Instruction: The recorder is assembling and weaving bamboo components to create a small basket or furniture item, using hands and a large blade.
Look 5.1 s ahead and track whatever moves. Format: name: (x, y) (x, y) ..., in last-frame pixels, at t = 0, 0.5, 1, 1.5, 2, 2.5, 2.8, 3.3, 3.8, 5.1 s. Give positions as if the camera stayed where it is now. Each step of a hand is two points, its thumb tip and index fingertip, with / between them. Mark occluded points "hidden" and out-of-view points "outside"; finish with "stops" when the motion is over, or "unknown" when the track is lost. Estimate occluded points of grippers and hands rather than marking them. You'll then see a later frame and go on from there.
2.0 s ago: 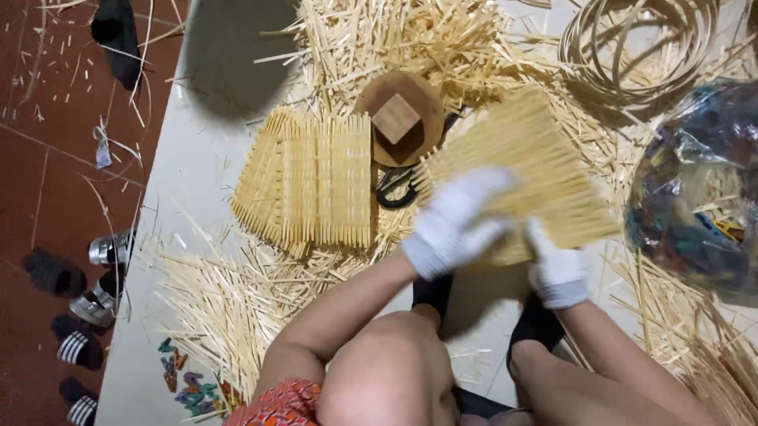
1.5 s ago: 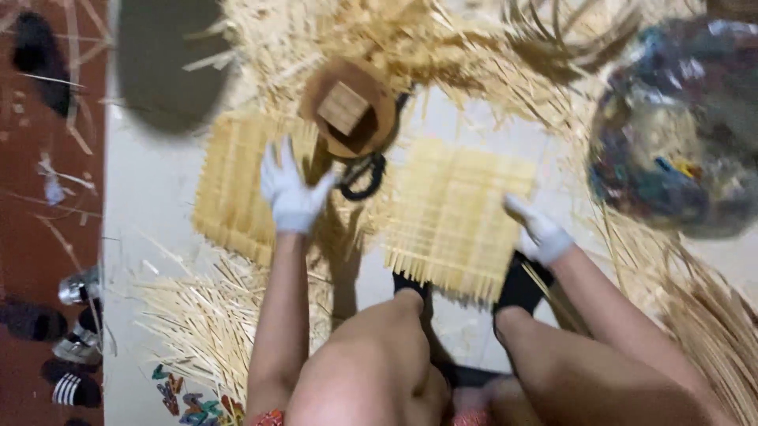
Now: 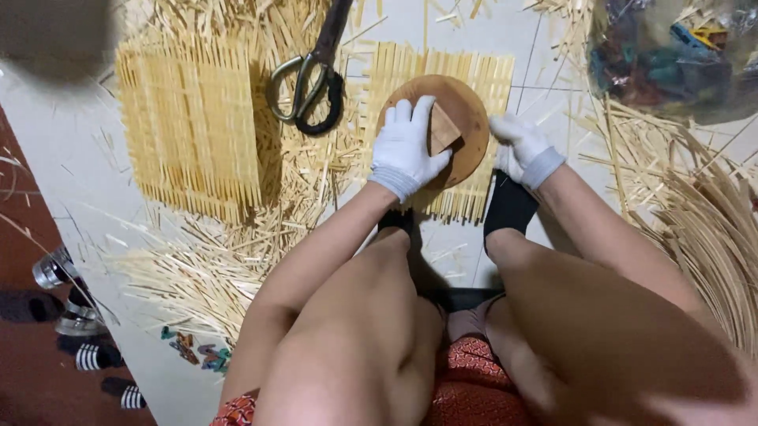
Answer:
square woven bamboo mat: (436, 133) (457, 68) (445, 100) (442, 89) (439, 92) (444, 97) (445, 94) (443, 91) (445, 85) (451, 99)
round wooden mold with block handle: (435, 131) (438, 103) hidden hidden hidden hidden hidden hidden hidden hidden
left hand: (447, 155)/(429, 98) (300, 83)/(276, 51) (408, 140)/(428, 112) (408, 174)/(430, 101) (407, 163)/(434, 103) (412, 88)/(407, 29) (413, 90)/(406, 22) (415, 102)/(420, 53) (448, 170)/(454, 107) (419, 118)/(422, 95)
right hand: (490, 122)/(486, 122) (486, 131)/(482, 103) (493, 132)/(462, 128) (465, 171)/(465, 98) (467, 167)/(461, 101) (470, 121)/(482, 12) (471, 122)/(472, 8) (471, 125)/(473, 52) (447, 172)/(464, 93) (483, 119)/(519, 98)

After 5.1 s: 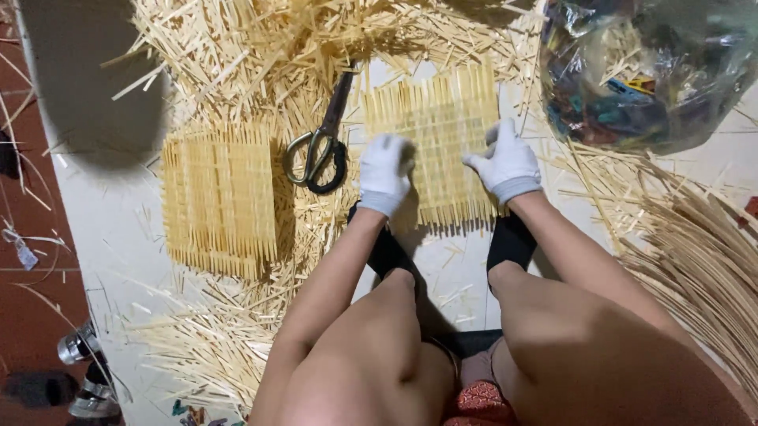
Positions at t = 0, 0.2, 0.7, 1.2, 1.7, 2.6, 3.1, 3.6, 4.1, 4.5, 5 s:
square woven bamboo mat: (438, 148) (437, 146) (438, 151) (436, 149) (433, 149) (435, 158) (435, 158) (435, 158) (435, 158) (435, 158) (443, 186)
thin bamboo hoop: hidden hidden hidden hidden (580, 3) (444, 167) (437, 151) (436, 151) (445, 156) (448, 179) (447, 185)
left hand: (411, 165)/(411, 146) (409, 160)/(381, 150) (409, 164)/(389, 151) (416, 174)/(427, 159) (419, 171)/(427, 156) (383, 163)/(375, 135) (385, 160)/(377, 147) (386, 160)/(375, 142) (392, 155)/(391, 133) (395, 183)/(393, 156) (418, 146)/(419, 127)
right hand: (466, 161)/(494, 141) (470, 154)/(499, 131) (472, 161)/(496, 145) (481, 28)/outside (580, 10)/(569, 22) (491, 135)/(492, 115) (482, 126)/(484, 113) (477, 128)/(479, 105) (489, 145)/(494, 122) (494, 164)/(498, 144) (459, 144)/(459, 131)

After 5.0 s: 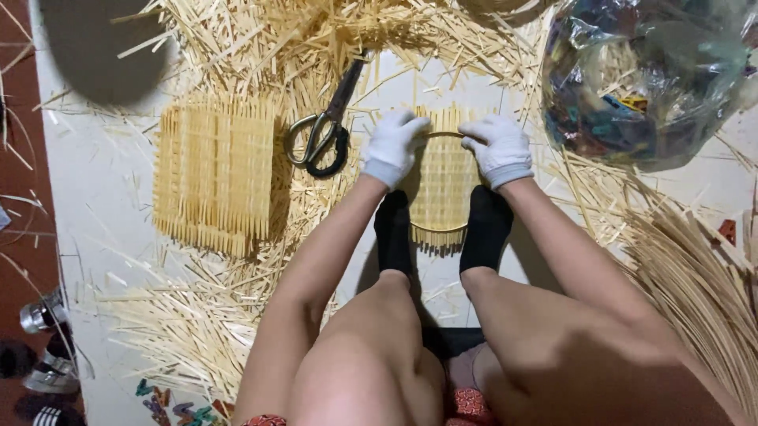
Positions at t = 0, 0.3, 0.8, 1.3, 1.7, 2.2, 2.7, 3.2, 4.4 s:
square woven bamboo mat: (443, 180) (444, 171) (442, 173) (435, 170) (433, 180) (441, 178) (450, 179) (459, 175) (437, 191)
thin bamboo hoop: (445, 181) (444, 171) (443, 169) (436, 170) (434, 176) (441, 174) (453, 178) (463, 173) (438, 189)
left hand: (422, 140)/(425, 121) (422, 132)/(434, 121) (421, 133)/(444, 115) (435, 117)/(439, 114) (414, 140)/(417, 122) (404, 144)/(409, 133) (455, 237)/(458, 241) (425, 196)/(420, 209) (427, 140)/(436, 132)
right hand: (461, 143)/(462, 130) (465, 131)/(462, 125) (460, 127)/(458, 120) (448, 112)/(450, 119) (443, 116)/(451, 119) (415, 123)/(421, 128) (377, 164)/(400, 163) (445, 102)/(457, 118) (447, 135)/(454, 139)

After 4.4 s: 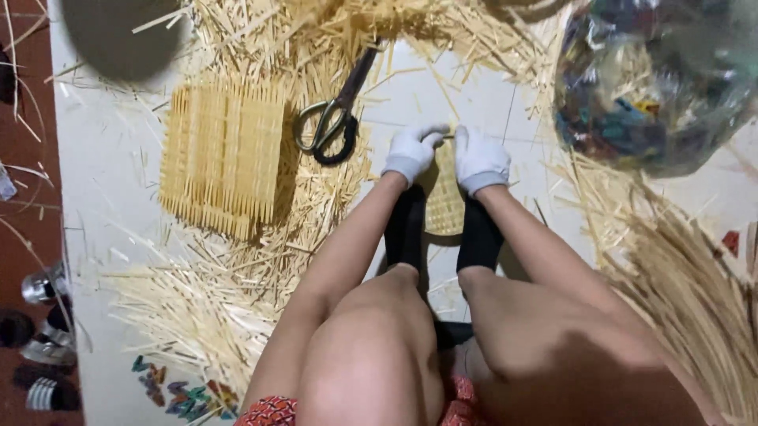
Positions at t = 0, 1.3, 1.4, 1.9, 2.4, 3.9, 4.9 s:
square woven bamboo mat: (445, 187) (444, 187) (443, 181) (455, 127) (480, 106) (463, 121) (449, 119)
round wooden mold with block handle: hidden hidden hidden (452, 104) (477, 88) (460, 119) (448, 116)
thin bamboo hoop: (445, 186) (444, 186) (443, 180) (456, 130) (479, 111) (463, 124) (448, 121)
large black-handled scissors: (339, 105) (339, 105) (339, 105) (339, 105) (339, 105) (339, 105) (356, 121)
left hand: (438, 136)/(447, 129) (411, 159)/(414, 143) (399, 160)/(390, 143) (442, 156)/(452, 116) (435, 121)/(441, 102) (402, 208)/(406, 197) (344, 154)/(324, 129)
right hand: (459, 131)/(465, 137) (434, 129)/(445, 140) (443, 122)/(448, 129) (470, 148)/(466, 105) (502, 114)/(516, 98) (436, 149)/(449, 94) (491, 145)/(480, 139)

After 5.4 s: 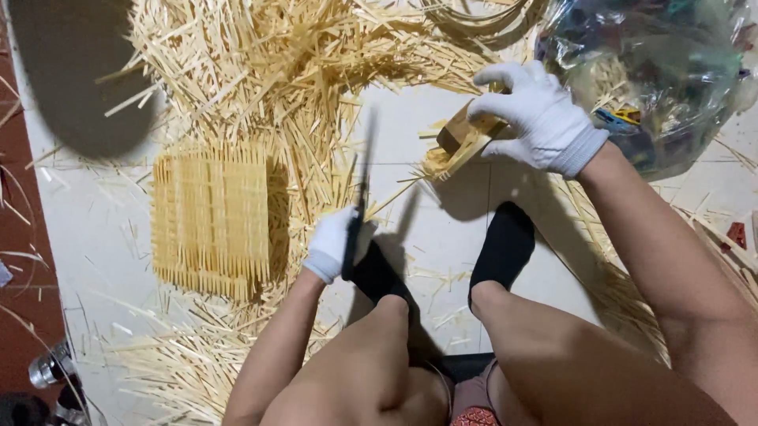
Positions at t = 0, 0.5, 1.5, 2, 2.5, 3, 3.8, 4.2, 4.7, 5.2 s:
square woven bamboo mat: (474, 144) (478, 147) (463, 147) (464, 140) (463, 134) (459, 142) (451, 149) (459, 147) (455, 147) (453, 156)
round wooden mold with block handle: (464, 130) (462, 137) (442, 134) (445, 128) (436, 140) (438, 132) (430, 145) (440, 138) (439, 145) (436, 147)
thin bamboo hoop: (480, 146) (486, 150) (471, 151) (470, 145) (473, 140) (470, 147) (462, 153) (467, 152) (464, 151) (463, 158)
large black-handled scissors: (359, 213) (423, 198) (407, 213) (394, 210) (399, 224) (408, 222) (407, 212) (415, 215) stops
left hand: (379, 229)/(361, 226) (417, 220)/(406, 203) (408, 235)/(398, 216) (395, 235)/(390, 228) (401, 243)/(391, 236) (407, 245)/(398, 233) (407, 239)/(395, 228) (408, 237)/(402, 224) stops
right hand: (485, 155)/(475, 116) (501, 163)/(468, 139) (471, 170)/(463, 116) (466, 163)/(480, 76) (467, 167)/(483, 70) (467, 170)/(471, 100) (459, 169)/(455, 117) (465, 172)/(468, 111) (463, 167)/(464, 113) (463, 178)/(454, 123)

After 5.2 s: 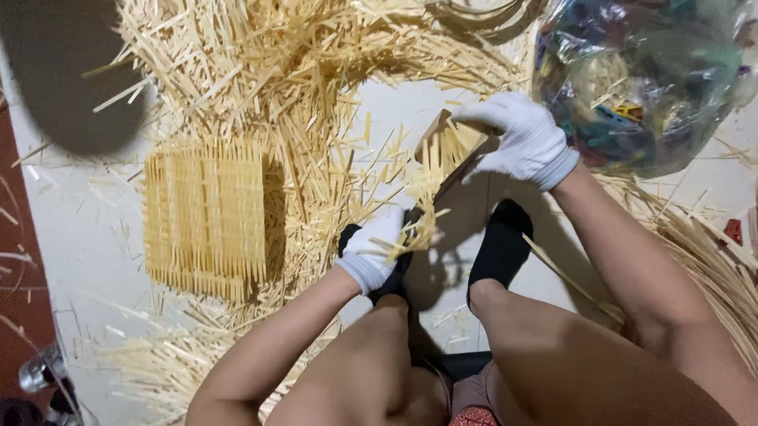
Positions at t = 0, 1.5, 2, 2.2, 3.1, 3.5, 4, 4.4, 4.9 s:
square woven bamboo mat: (456, 151) (475, 135) (469, 137) (465, 151) (479, 150) (488, 156) (472, 156) (493, 160) (480, 158)
round wooden mold with block handle: (438, 142) (447, 140) (450, 130) (448, 144) (462, 142) (468, 148) (455, 149) (482, 153) (477, 160)
thin bamboo hoop: (467, 154) (486, 142) (481, 140) (474, 153) (484, 151) (491, 157) (475, 157) (490, 157) (480, 158)
large black-handled scissors: (417, 213) (411, 215) (402, 219) (413, 218) (403, 226) (415, 226) (406, 232) (357, 243) (309, 125)
left hand: (409, 236)/(400, 220) (409, 235)/(394, 222) (396, 242)/(386, 228) (406, 236)/(396, 221) (395, 246)/(385, 238) (405, 244)/(394, 232) (396, 250)/(389, 246) (354, 260)/(341, 251) (312, 145)/(291, 147)
right hand: (465, 174)/(458, 117) (479, 158)/(489, 95) (473, 160)/(481, 91) (471, 162)/(479, 118) (490, 160)/(494, 120) (486, 168)/(494, 127) (471, 177)/(475, 131) (512, 145)/(525, 109) (514, 185)/(506, 130)

